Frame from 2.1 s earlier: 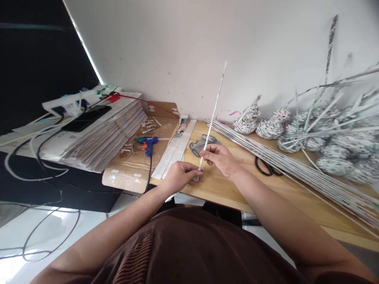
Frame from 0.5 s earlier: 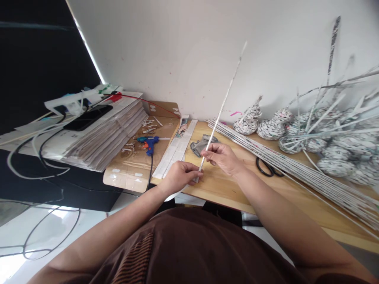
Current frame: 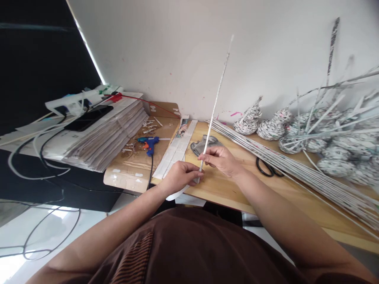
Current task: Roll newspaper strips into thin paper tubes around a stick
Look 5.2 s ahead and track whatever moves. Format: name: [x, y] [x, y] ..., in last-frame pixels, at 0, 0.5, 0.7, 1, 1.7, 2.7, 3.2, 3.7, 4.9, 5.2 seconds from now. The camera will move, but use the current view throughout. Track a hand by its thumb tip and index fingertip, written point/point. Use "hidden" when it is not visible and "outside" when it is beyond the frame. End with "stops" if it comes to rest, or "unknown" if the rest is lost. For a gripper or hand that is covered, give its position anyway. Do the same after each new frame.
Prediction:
rolled newspaper tube: [216, 107] [227, 101] [224, 101] [213, 112] [218, 108] [188, 109] [211, 105] [220, 98] [215, 101] [212, 110]
grey cloth: [202, 144] [202, 144] [202, 144] [202, 144] [202, 144] [206, 146] [211, 149] stops
left hand: [203, 174]/[204, 176] [204, 174]/[205, 177] [204, 174]/[205, 177] [203, 175]/[204, 179] [202, 176]/[202, 181] [187, 170]/[191, 171] [197, 174]/[199, 176] [198, 178]/[200, 179] [196, 182]/[197, 182] [196, 180]/[197, 182]
right hand: [200, 158]/[202, 160] [202, 155]/[206, 159] [200, 155]/[206, 159] [200, 158]/[199, 161] [200, 156]/[200, 160] [206, 142]/[210, 144] [198, 154]/[191, 153] [197, 157]/[197, 157] [196, 160]/[190, 161] [196, 160]/[190, 161]

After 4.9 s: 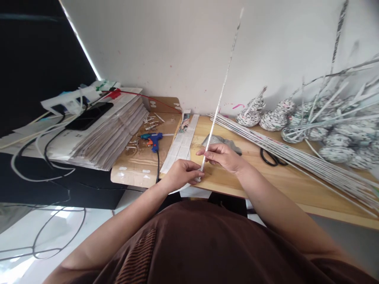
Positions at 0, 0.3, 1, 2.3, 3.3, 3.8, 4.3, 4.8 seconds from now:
rolled newspaper tube: [222, 93] [219, 102] [169, 70] [224, 87] [234, 83] [230, 86] [250, 80] [267, 70]
left hand: [205, 174]/[205, 174] [205, 173]/[205, 175] [200, 153]/[197, 154] [207, 175]/[205, 174] [206, 175]/[205, 173] [205, 174]/[204, 171] [201, 171]/[203, 171] [197, 164]/[197, 156]
right hand: [204, 153]/[198, 154] [205, 153]/[198, 154] [194, 161]/[201, 165] [204, 154]/[206, 156] [206, 154]/[207, 155] [205, 155]/[208, 155] [202, 166]/[200, 159] [198, 160]/[203, 158]

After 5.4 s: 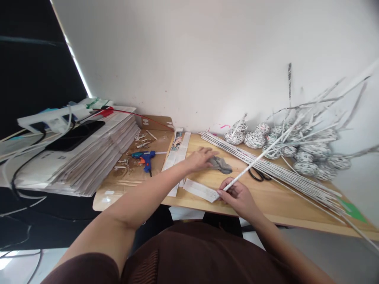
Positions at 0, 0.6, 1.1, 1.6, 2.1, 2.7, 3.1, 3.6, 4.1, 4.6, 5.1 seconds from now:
rolled newspaper tube: [282, 138] [286, 143] [282, 148] [261, 166] [243, 169] [220, 186] [212, 199] [208, 203] [207, 208] [206, 211] [205, 217]
grey cloth: [218, 163] [219, 160] [208, 159] [214, 163] [215, 160] [210, 164] stops
left hand: [212, 164]/[216, 156] [220, 151]/[213, 153] [200, 180]/[202, 177] [176, 166]/[177, 167] [159, 165]/[160, 163] [157, 171]/[157, 170] [156, 174]/[156, 173] [154, 174]/[155, 173] [155, 174]/[158, 174] [156, 175]/[158, 176] [158, 176]/[160, 176]
right hand: [218, 191]/[223, 190] [219, 189]/[223, 189] [208, 164]/[211, 164] [200, 169]/[198, 158] [199, 159]/[203, 160] [211, 184]/[211, 186] [207, 196]/[209, 203] [204, 201]/[208, 207] [205, 202]/[208, 215] [202, 209]/[205, 217] [204, 210]/[207, 226]

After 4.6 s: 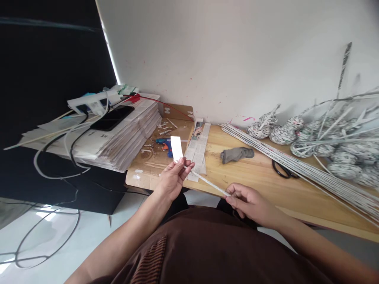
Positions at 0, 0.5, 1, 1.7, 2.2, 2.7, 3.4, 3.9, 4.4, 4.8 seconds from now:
right hand: [228, 195]/[229, 203] [230, 196]/[231, 211] [229, 197]/[229, 211] [229, 197]/[228, 211] [228, 197]/[229, 209] [228, 197]/[229, 211] [229, 196]/[230, 212] [229, 194]/[228, 206] [227, 195]/[227, 211] [223, 192]/[222, 203]

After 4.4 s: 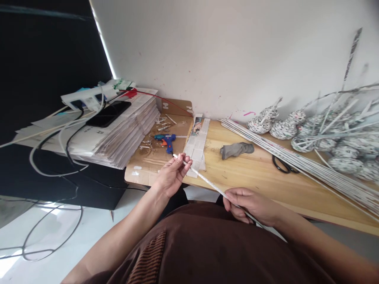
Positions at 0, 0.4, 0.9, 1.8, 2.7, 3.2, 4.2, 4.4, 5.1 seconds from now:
rolled newspaper tube: [230, 200] [226, 193] [225, 195] [224, 197] [221, 188] [219, 194] [218, 194] [218, 192] [214, 189]
left hand: [182, 157]/[184, 157] [180, 155]/[183, 156] [176, 152]/[180, 153] [175, 151]/[181, 154] [176, 152]/[181, 152] [176, 152]/[181, 153] [176, 153]/[182, 154] [175, 153]/[180, 154] [172, 152]/[177, 154]
right hand: [225, 190]/[226, 206] [222, 188]/[221, 198] [220, 192]/[220, 204] [209, 180]/[206, 195] [199, 173]/[199, 181] [196, 173]/[197, 183] [191, 166]/[190, 178] [189, 169]/[191, 177] [191, 169]/[191, 181]

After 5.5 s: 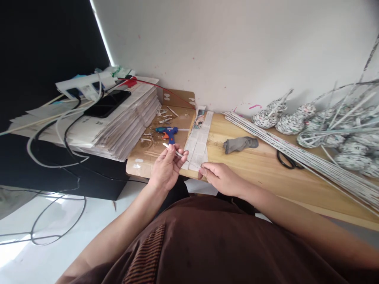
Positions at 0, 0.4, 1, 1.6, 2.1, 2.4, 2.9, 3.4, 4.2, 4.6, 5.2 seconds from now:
rolled newspaper tube: [217, 185] [216, 181] [217, 183] [219, 185] [215, 179] [217, 180] [217, 190] [212, 182] [211, 174] [211, 180] [212, 181]
left hand: [172, 144]/[177, 146] [169, 142]/[174, 143] [174, 145]/[179, 147] [175, 147]/[179, 149] [169, 144]/[175, 146] [173, 146]/[178, 146] [176, 147]/[180, 149] [171, 144]/[175, 144] [163, 141]/[167, 142] [167, 144]/[170, 145] [170, 147]/[176, 147]
right hand: [199, 168]/[200, 178] [209, 170]/[210, 187] [195, 167]/[197, 180] [188, 165]/[188, 172] [193, 169]/[194, 175] [195, 166]/[195, 175] [189, 160]/[188, 172] [187, 158]/[188, 170] [207, 173]/[207, 184] [199, 171]/[199, 180] [191, 167]/[191, 175]

